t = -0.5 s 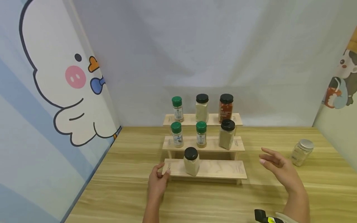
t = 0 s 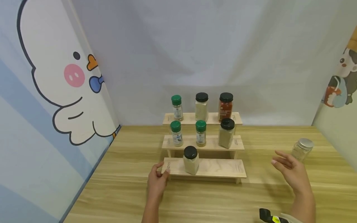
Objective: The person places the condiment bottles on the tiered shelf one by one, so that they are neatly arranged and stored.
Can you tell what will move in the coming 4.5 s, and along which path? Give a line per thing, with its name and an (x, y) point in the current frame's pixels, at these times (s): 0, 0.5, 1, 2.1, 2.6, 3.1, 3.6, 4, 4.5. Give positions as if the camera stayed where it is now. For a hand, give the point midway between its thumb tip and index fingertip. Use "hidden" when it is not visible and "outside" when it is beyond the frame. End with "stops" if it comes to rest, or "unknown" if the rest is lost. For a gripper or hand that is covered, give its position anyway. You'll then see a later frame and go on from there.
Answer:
spice jar with silver lid: (302, 151) (302, 151) (302, 151) (301, 151) (300, 151) (299, 152) (306, 151) (306, 157) (292, 164)
right hand: (265, 152) (277, 156) (290, 155) (294, 146) (292, 146) (291, 146) (300, 145) (298, 150) (282, 157)

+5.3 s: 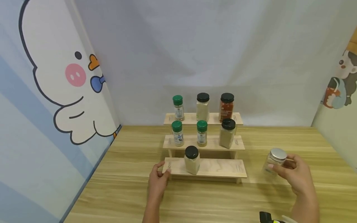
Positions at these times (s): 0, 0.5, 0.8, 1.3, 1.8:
spice jar with silver lid: (274, 162) (266, 162) (259, 160) (240, 158) (221, 159)
right hand: (267, 157) (259, 156) (252, 154) (234, 153) (216, 154)

